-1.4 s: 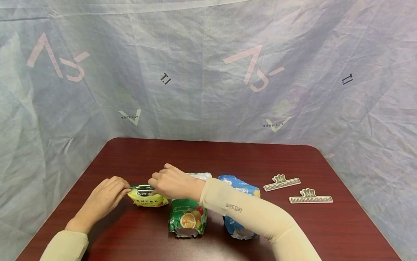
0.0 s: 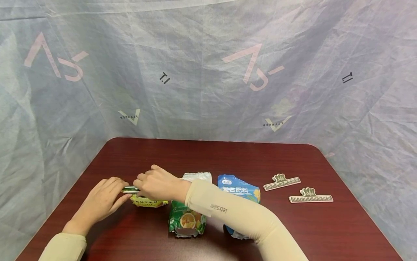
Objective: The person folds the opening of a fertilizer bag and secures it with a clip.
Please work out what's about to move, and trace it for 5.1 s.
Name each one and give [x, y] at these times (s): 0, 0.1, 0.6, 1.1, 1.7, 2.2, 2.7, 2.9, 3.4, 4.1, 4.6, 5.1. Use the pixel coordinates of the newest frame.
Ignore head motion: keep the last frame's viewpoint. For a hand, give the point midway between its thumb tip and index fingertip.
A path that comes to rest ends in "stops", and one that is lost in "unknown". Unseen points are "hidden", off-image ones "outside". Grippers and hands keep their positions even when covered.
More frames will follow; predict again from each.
piano-key clip with crown handle: [133, 190] [132, 190] [129, 190] [128, 190] [130, 190] [135, 189] [140, 188] [141, 188] [142, 187] [141, 187] stops
right hand: [140, 192] [139, 192] [135, 193] [133, 193] [134, 192] [136, 192] [150, 190] [155, 189] [158, 190] [157, 191] [157, 190] [153, 188]

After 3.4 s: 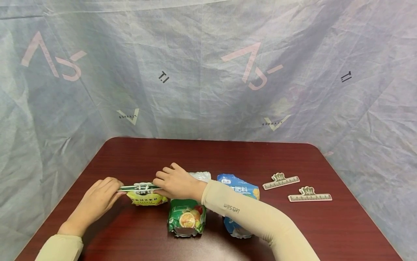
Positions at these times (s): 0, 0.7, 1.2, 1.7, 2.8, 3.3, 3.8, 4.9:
yellow fertilizer bag: [146, 196] [146, 196] [145, 197] [143, 200] [135, 205] [133, 208] [131, 211] [127, 215]
left hand: [123, 191] [123, 191] [124, 191] [122, 192] [117, 191] [115, 192] [113, 193] [111, 197]
right hand: [157, 190] [156, 190] [156, 190] [153, 188] [147, 190] [145, 192] [145, 193] [142, 195]

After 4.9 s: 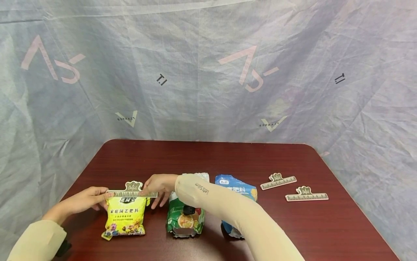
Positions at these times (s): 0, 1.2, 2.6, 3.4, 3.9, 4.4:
left hand: [110, 198] [113, 201] [113, 200] [113, 190] [123, 183] [139, 176]
right hand: [141, 196] [143, 195] [143, 194] [154, 187] [168, 181] [181, 178]

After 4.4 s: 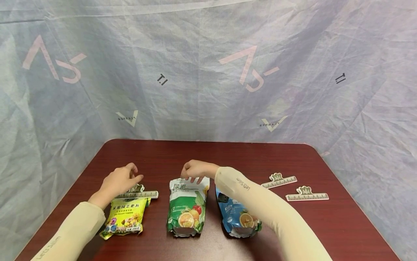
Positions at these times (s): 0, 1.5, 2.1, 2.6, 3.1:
left hand: [140, 175] [178, 177] [189, 176] stops
right hand: [181, 178] [204, 173] [202, 174] stops

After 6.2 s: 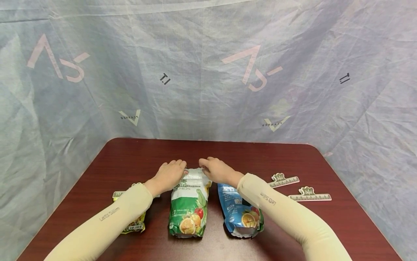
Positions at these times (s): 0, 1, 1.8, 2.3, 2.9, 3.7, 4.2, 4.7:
green and white fertilizer bag: [190, 203] [190, 203] [190, 202] [192, 197] [193, 192] [194, 186] stops
left hand: [185, 173] [185, 171] [185, 168] [186, 165] [185, 161] [185, 159] [184, 161] [184, 163]
right hand: [202, 171] [205, 169] [208, 169] [209, 166] [210, 163] [210, 161] [210, 163] [209, 164]

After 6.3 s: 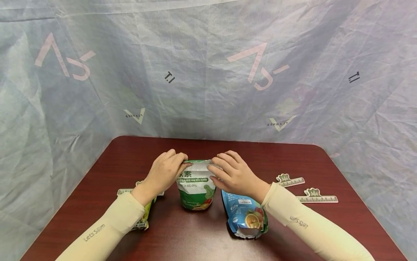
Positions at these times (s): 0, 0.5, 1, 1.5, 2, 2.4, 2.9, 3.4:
left hand: [189, 163] [189, 161] [188, 161] [187, 161] [186, 161] [186, 162] [188, 164] [196, 173]

